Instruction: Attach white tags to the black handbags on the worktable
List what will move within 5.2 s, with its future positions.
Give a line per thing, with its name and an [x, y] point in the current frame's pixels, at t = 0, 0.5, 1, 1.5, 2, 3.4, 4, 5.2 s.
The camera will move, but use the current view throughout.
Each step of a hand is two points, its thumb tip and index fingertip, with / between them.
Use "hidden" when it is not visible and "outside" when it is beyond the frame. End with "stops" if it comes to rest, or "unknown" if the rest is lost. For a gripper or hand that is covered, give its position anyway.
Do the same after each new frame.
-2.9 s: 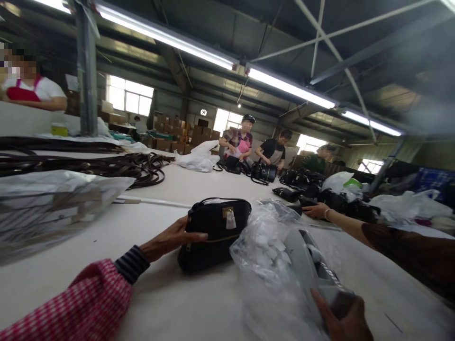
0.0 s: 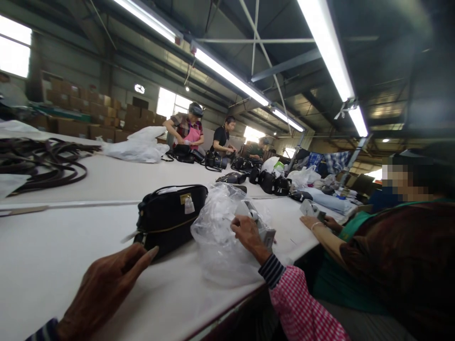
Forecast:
small white tag: [234, 224] [168, 256] [133, 269] [123, 259] [121, 252] [133, 246] [134, 239] [130, 235]
left hand: [153, 256]/[139, 269] [165, 259]/[163, 269] [135, 274]/[135, 280] [126, 257]/[123, 269] [123, 252]/[117, 267] [140, 235]/[142, 244] [140, 228]/[139, 240] [141, 228]/[139, 241]
right hand: [233, 226]/[232, 229] [165, 267]/[168, 271] [137, 260]/[139, 268] [145, 238]/[137, 241] [142, 235]/[139, 244] [157, 244]/[155, 242] [152, 234]/[146, 235] [144, 236]/[140, 235]

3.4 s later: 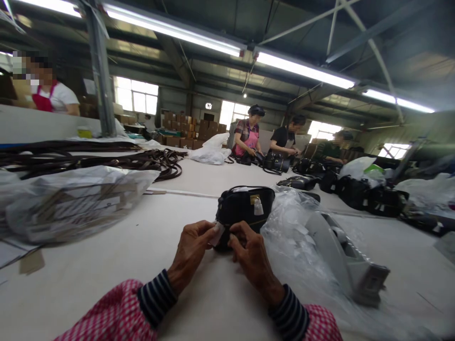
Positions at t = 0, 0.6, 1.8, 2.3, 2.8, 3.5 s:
small white tag: [216, 233] [217, 228] [214, 223] stops
right hand: [232, 237]/[230, 235] [230, 227]/[225, 226] [223, 227]/[220, 225] [221, 227]/[220, 230] stops

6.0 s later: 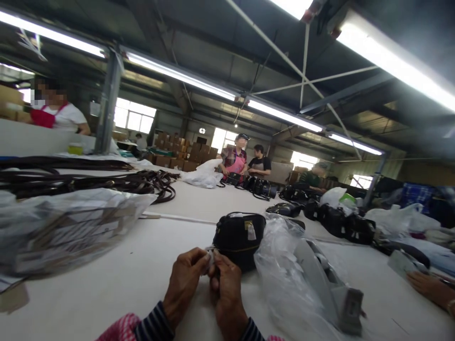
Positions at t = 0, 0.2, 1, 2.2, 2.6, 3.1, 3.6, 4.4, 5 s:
left hand: [212, 255]/[209, 268] [205, 248]/[202, 259] [208, 252]/[208, 258] [214, 250]/[212, 257] [217, 249]/[218, 256] [221, 251]/[221, 257] [216, 252]/[218, 258] [216, 252]/[218, 256] [213, 253]/[221, 255]

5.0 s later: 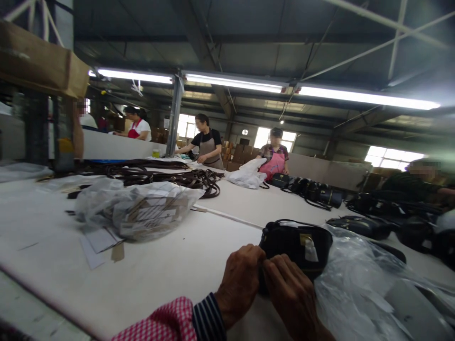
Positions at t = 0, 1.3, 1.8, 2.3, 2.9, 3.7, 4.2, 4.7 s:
left hand: [258, 260]/[267, 265] [264, 259]/[265, 262] [263, 270]/[265, 263] [260, 257]/[262, 266] [260, 257]/[262, 261] [257, 254]/[256, 268] [257, 256]/[261, 260] [260, 258]/[261, 263]
right hand: [269, 267]/[263, 271] [270, 263]/[268, 271] [266, 255]/[268, 266] stops

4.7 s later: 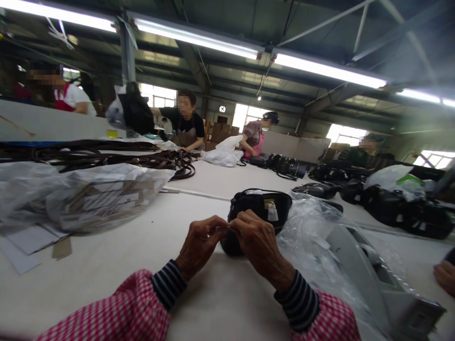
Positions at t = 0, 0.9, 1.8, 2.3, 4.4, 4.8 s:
right hand: [233, 226]/[234, 233] [235, 229]/[233, 233] [233, 232]/[232, 236] [232, 233]/[232, 238] [432, 295]/[436, 304] [430, 295]/[439, 298]

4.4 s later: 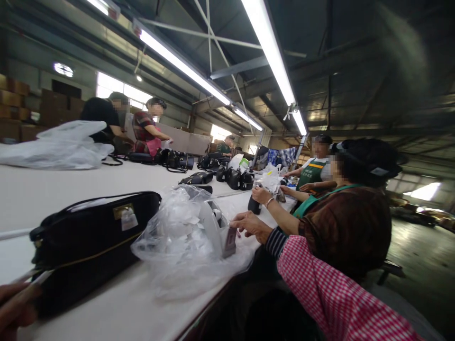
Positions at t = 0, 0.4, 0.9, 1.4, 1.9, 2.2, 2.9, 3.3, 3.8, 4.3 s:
black handbag with gold zipper: hidden hidden hidden hidden [88, 248] [93, 241] [80, 244] [81, 246] [82, 245] [96, 236]
small white tag: hidden hidden hidden hidden [21, 292] [15, 293] [16, 289] [14, 290] [13, 292] [37, 284]
right hand: [231, 225]/[232, 229] [231, 225]/[233, 225] [235, 233]/[240, 236] [237, 249]/[242, 250] [39, 297]/[77, 297] outside/[45, 294] [7, 292]/[50, 289] [15, 288]/[47, 292] [27, 294]/[42, 297] [48, 282]/[42, 296]

